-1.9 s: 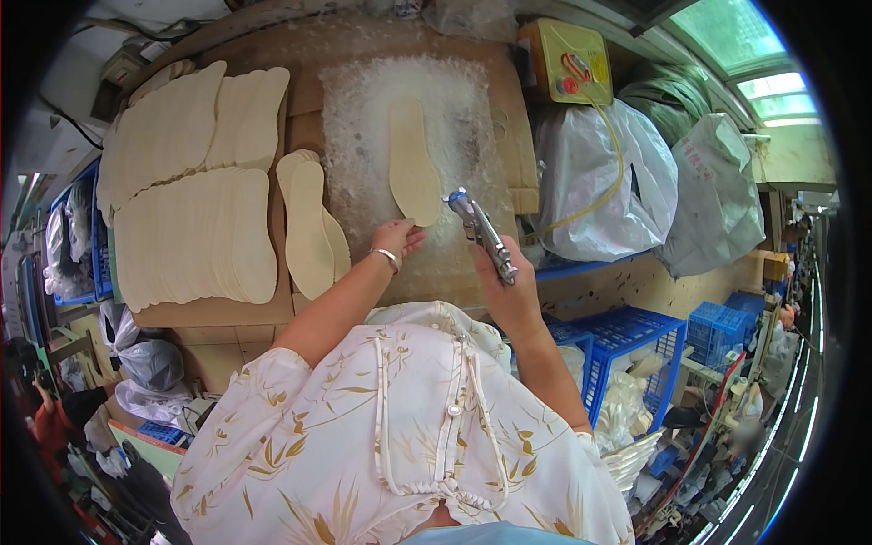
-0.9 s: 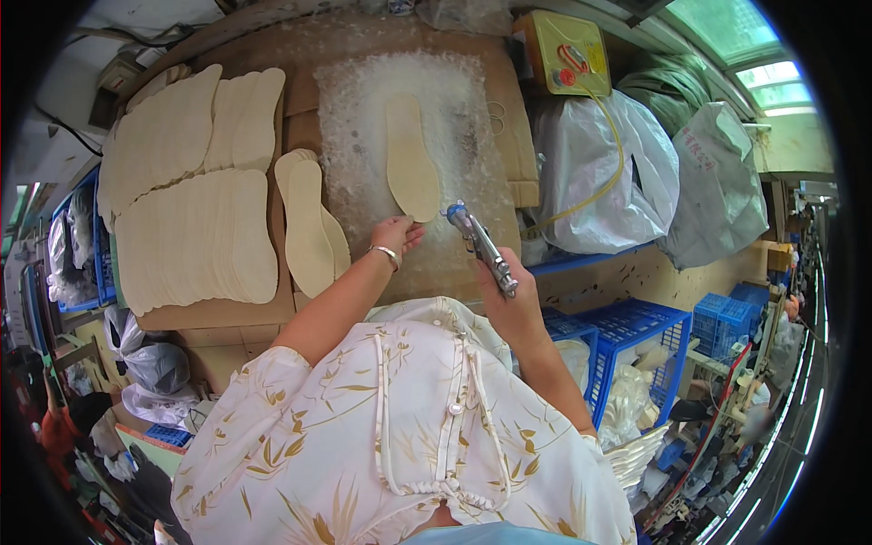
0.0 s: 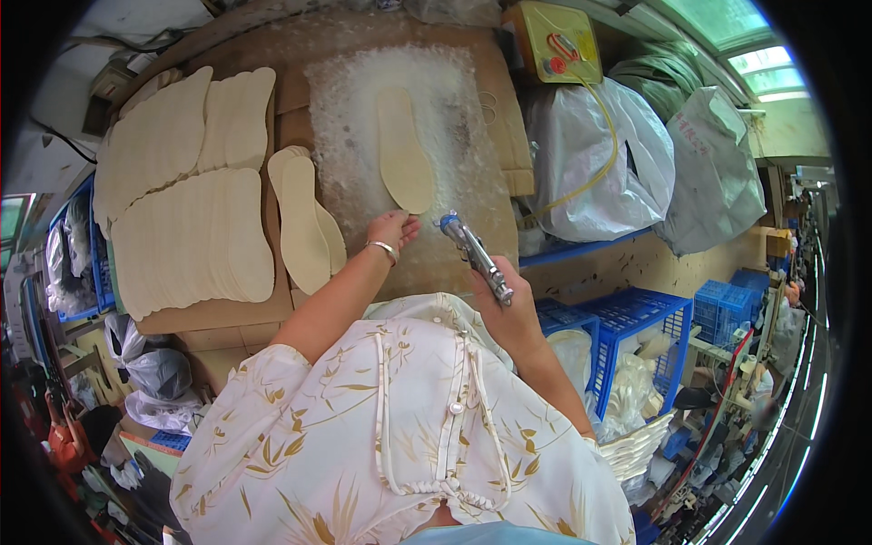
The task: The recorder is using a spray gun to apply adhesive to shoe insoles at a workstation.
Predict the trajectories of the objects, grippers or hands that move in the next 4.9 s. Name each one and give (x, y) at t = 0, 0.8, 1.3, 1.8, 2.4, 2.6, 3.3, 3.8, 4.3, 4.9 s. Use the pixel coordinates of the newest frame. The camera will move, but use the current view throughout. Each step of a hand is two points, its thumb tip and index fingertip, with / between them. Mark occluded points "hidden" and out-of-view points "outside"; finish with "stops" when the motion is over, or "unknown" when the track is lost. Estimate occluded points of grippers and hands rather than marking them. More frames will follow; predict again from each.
metal spray gun with blue nozzle: (476, 256) (486, 266) (483, 279) (495, 282) (501, 278) (497, 264) (508, 253) (461, 243) (448, 244) (452, 241)
beige shoe insole: (403, 151) (404, 152) (404, 152) (405, 152) (404, 151) (404, 151) (398, 144) (213, 98) (200, 114) (198, 117)
left hand: (406, 212)/(408, 213) (402, 220)/(404, 212) (401, 220)/(403, 213) (400, 223)/(401, 213) (399, 222)/(402, 213) (401, 219)/(402, 213) (393, 191)/(392, 186) (202, 152)/(204, 146) (189, 168)/(190, 169) (313, 267)/(291, 255)
right hand: (472, 275)/(482, 268) (479, 287)/(489, 282) (477, 298)/(487, 294) (487, 303)/(496, 299) (493, 297)/(501, 293) (490, 284)/(500, 281) (506, 270)/(495, 269) (460, 263)/(458, 250) (445, 264)/(446, 257) (448, 260)/(448, 248)

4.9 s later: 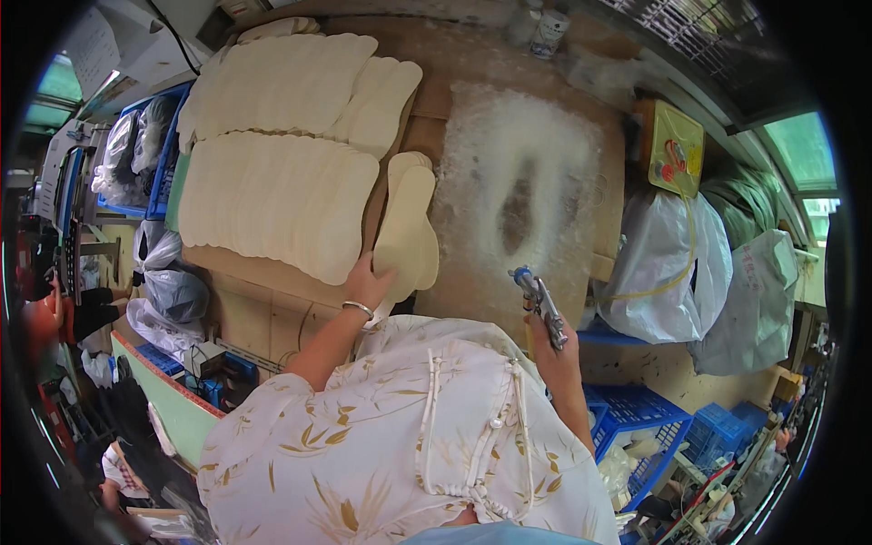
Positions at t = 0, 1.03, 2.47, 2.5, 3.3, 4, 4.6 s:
metal spray gun with blue nozzle: (542, 305) (578, 311) (583, 292) (581, 294) (580, 290) (567, 308) (562, 319)
beige shoe insole: (402, 234) (515, 200) stops
left hand: (391, 271)/(373, 251) (497, 246)/(492, 249) (498, 252)/(498, 257) stops
right hand: (534, 321)/(536, 310) (568, 327)/(572, 316) (569, 304)/(574, 307) (568, 306)/(573, 308) (568, 300)/(571, 302) (558, 321)/(564, 321) (553, 332)/(561, 329)

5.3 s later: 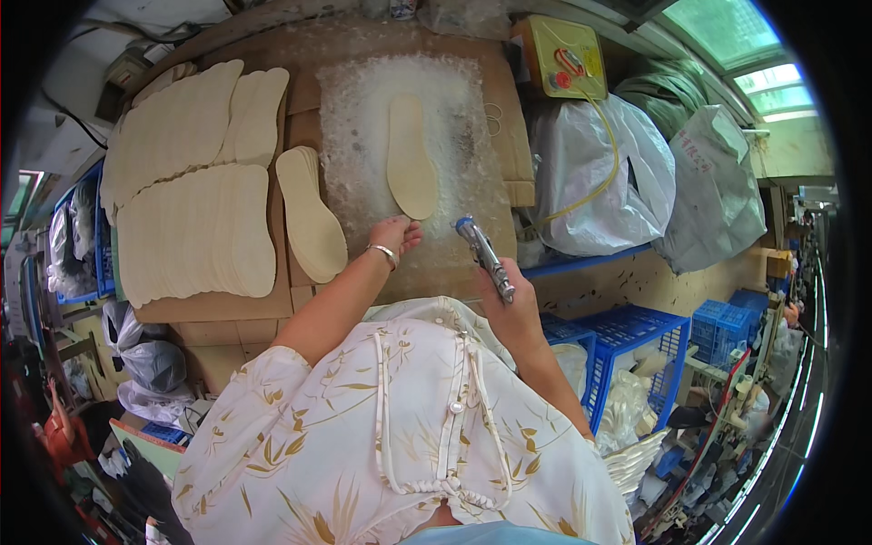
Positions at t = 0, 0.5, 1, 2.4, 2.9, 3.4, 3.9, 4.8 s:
metal spray gun with blue nozzle: (486, 258) (480, 273) (491, 274) (486, 290) (491, 255) (501, 247) (460, 247) (455, 251)
beige shoe insole: (410, 157) (411, 157) (412, 159) (410, 158) (413, 154) (369, 131) (223, 113) (225, 112)
left hand: (407, 217)/(411, 219) (407, 220)/(410, 220) (406, 223)/(406, 219) (401, 228)/(404, 218) (410, 213)/(411, 214) (350, 183)/(355, 176) (213, 158)/(215, 152) (330, 243)/(291, 226)
right hand: (477, 275)/(489, 272) (475, 291)/(485, 287) (483, 292)/(493, 288) (481, 308)/(490, 304) (482, 275)/(491, 267) (499, 265)/(491, 265) (456, 264)/(456, 256) (451, 269)/(450, 261)

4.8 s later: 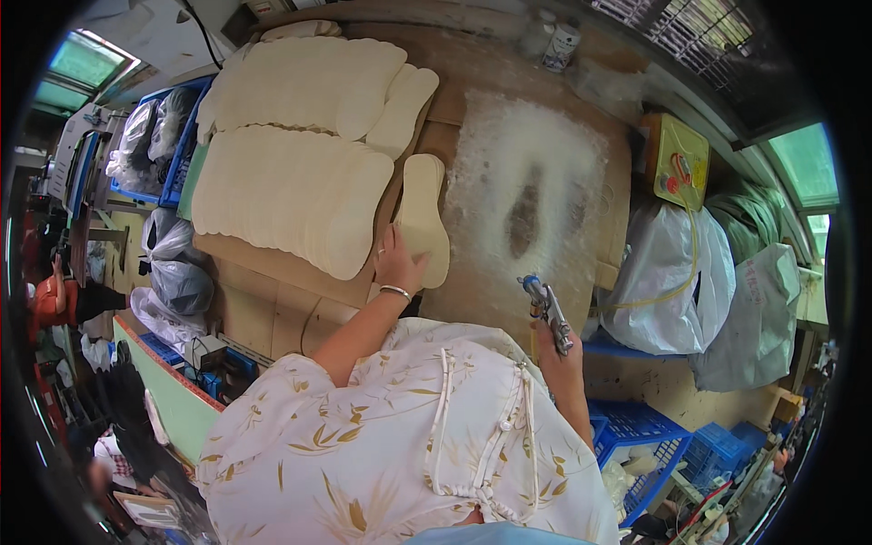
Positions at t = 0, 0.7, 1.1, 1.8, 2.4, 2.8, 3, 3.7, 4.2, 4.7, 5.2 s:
metal spray gun with blue nozzle: (549, 312) (565, 324) (576, 340) (592, 291) (597, 292) (594, 298) (593, 299) (594, 300) (588, 308) (591, 317) (579, 332)
beige shoe insole: (422, 219) (449, 214) (533, 203) (527, 210) stops
left hand: (426, 255)/(396, 225) (433, 226)/(419, 209) (515, 207)/(509, 200) (508, 255)/(504, 257) stops
right hand: (541, 327)/(541, 318) (557, 341)/(559, 330) (566, 353)/(568, 344) (580, 304)/(583, 305) (587, 304)/(591, 306) (585, 310)/(588, 310) (583, 313)/(586, 313) (583, 312)/(588, 312) (579, 322)/(584, 321) (578, 331)/(586, 330) (568, 347)/(576, 344)

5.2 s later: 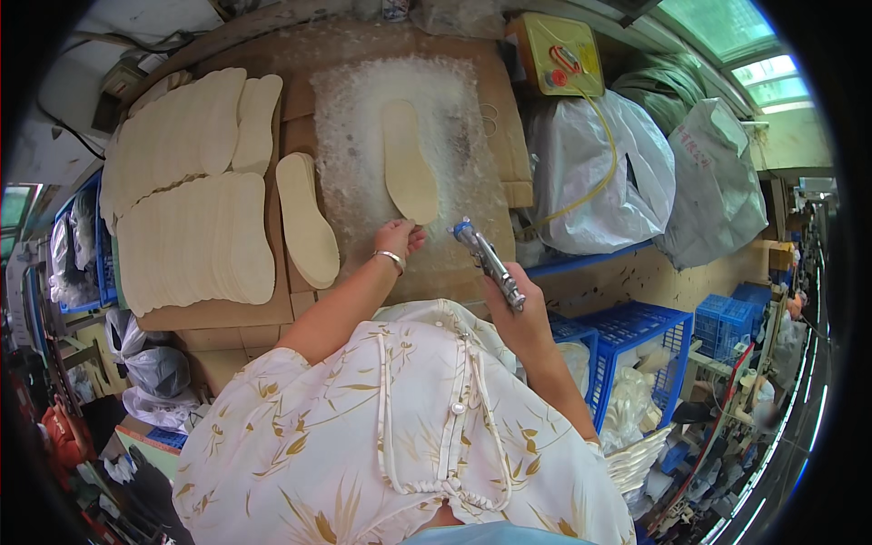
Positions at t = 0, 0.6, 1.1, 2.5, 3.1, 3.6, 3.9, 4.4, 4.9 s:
metal spray gun with blue nozzle: (489, 264) (490, 280) (502, 282) (503, 290) (495, 255) (482, 264) (482, 230) (505, 251) (460, 255)
beige shoe insole: (407, 162) (406, 163) (407, 162) (407, 163) (406, 162) (407, 165) (410, 161) (401, 150) (251, 112)
left hand: (412, 220)/(413, 222) (410, 222)/(414, 224) (409, 224)/(413, 225) (406, 236)/(410, 228) (408, 232)/(411, 225) (409, 229)/(413, 228) (413, 220)/(416, 220) (389, 193)/(393, 188) (235, 151)/(239, 146)
right hand: (483, 285)/(493, 278) (485, 298)/(495, 292) (493, 302)/(504, 296) (496, 307)/(505, 307) (488, 272)/(498, 270) (478, 283)/(490, 280) (475, 249)/(484, 245) (499, 269)/(498, 265) (456, 273)/(461, 264)

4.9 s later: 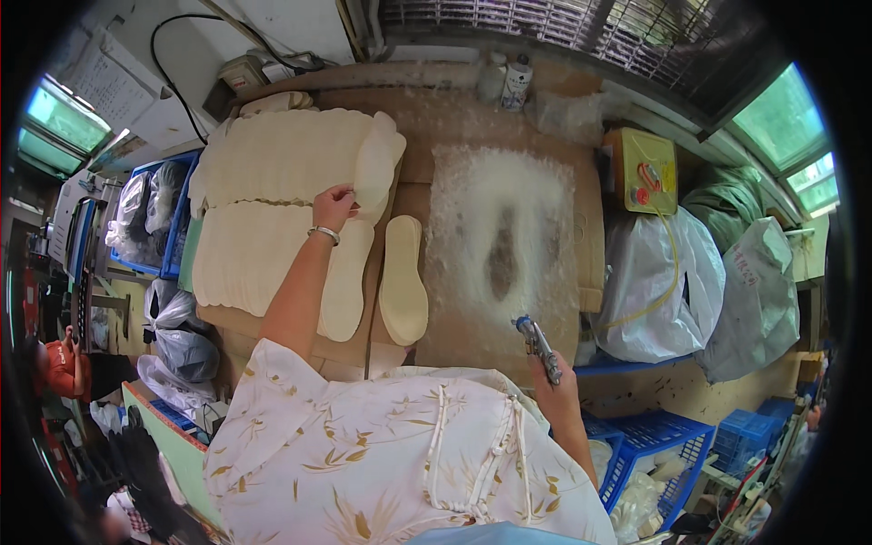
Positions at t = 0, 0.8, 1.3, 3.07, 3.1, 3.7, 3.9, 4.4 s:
metal spray gun with blue nozzle: (540, 347) (529, 349) (540, 357) (565, 339) (565, 334) (573, 316) stops
beige shoe insole: (402, 281) (403, 277) (401, 277) (504, 248) stops
left hand: (351, 194)/(355, 189) (407, 308)/(379, 285) (408, 308)/(380, 291) (495, 300)/(495, 304) stops
right hand: (534, 362)/(538, 355) (525, 363)/(527, 356) (536, 374)/(539, 364) (561, 355)/(562, 351) (560, 349)/(561, 345) (566, 329)/(570, 329) stops

